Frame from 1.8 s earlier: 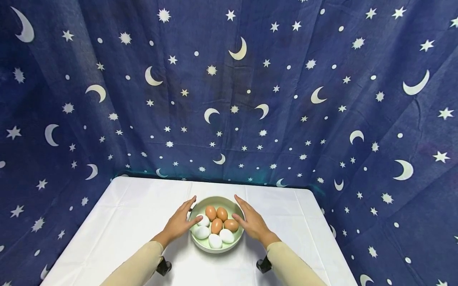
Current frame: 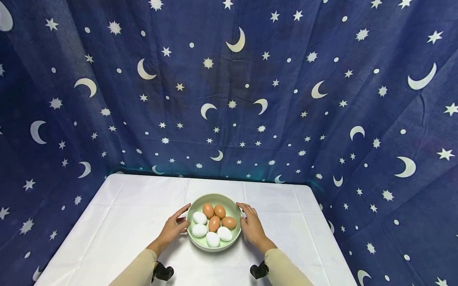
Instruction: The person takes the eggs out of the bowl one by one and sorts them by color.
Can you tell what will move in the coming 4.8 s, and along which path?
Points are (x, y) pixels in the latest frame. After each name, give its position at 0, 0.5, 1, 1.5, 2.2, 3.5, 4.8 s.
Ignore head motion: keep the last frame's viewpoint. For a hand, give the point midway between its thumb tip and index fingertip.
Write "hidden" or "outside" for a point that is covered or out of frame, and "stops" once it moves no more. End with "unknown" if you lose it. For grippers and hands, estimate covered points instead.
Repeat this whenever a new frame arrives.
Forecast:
brown egg: (229, 222) (229, 222) (229, 222) (229, 222) (227, 224) (227, 221) (229, 209)
right hand: (240, 211) (236, 212) (231, 214) (229, 219) (229, 223) (228, 222) (231, 210)

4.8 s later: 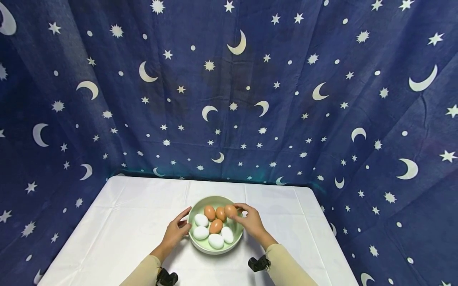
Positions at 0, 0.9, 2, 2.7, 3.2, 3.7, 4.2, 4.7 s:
brown egg: (230, 211) (245, 203) (254, 207) (258, 212) stops
right hand: (232, 212) (247, 203) (257, 209) (261, 212) (261, 212) (261, 205) (234, 202) (223, 207)

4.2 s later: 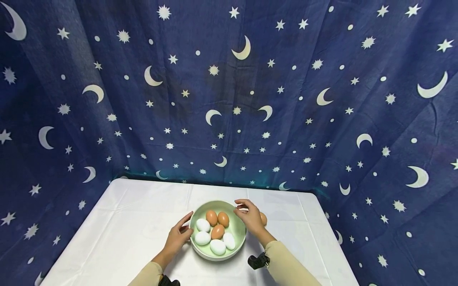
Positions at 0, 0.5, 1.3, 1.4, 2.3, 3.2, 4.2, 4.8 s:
brown egg: (223, 219) (223, 219) (223, 218) (222, 218) (223, 218) (225, 216) (233, 214) (243, 218)
right hand: (236, 207) (226, 212) (224, 215) (224, 215) (223, 217) (227, 215) (235, 214) (245, 216)

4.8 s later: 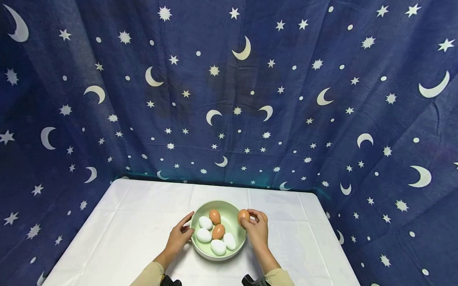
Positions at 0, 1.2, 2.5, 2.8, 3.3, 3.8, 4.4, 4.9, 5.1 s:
brown egg: (244, 218) (277, 219) (277, 222) stops
right hand: (246, 216) (280, 217) (281, 219) (279, 219) (280, 219) (280, 219) (280, 216) (254, 203) (237, 205)

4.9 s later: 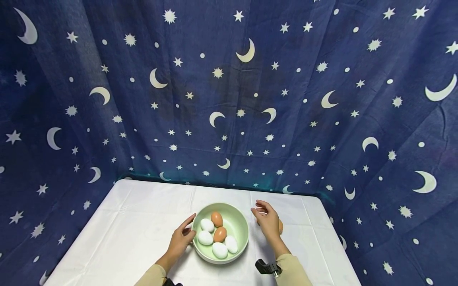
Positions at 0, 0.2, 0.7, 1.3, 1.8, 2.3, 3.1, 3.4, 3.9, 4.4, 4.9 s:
brown egg: (217, 219) (217, 219) (217, 219) (217, 219) (216, 218) (217, 218) (219, 216) (221, 216) (235, 216) (248, 222) (261, 231)
right hand: (256, 206) (240, 207) (222, 217) (217, 218) (217, 219) (218, 219) (222, 217) (224, 216) (238, 215) (251, 222) (263, 230)

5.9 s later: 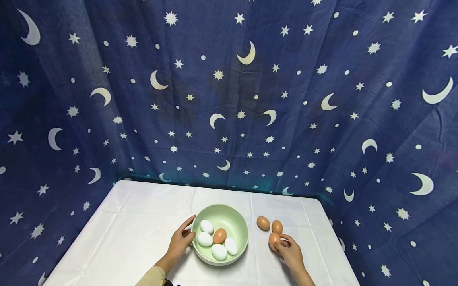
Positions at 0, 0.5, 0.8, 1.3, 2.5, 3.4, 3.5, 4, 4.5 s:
brown egg: (275, 241) (289, 235) stops
right hand: (279, 241) (293, 235) (295, 233) (294, 232) (291, 220) (226, 220) (223, 222) (220, 231) (220, 235)

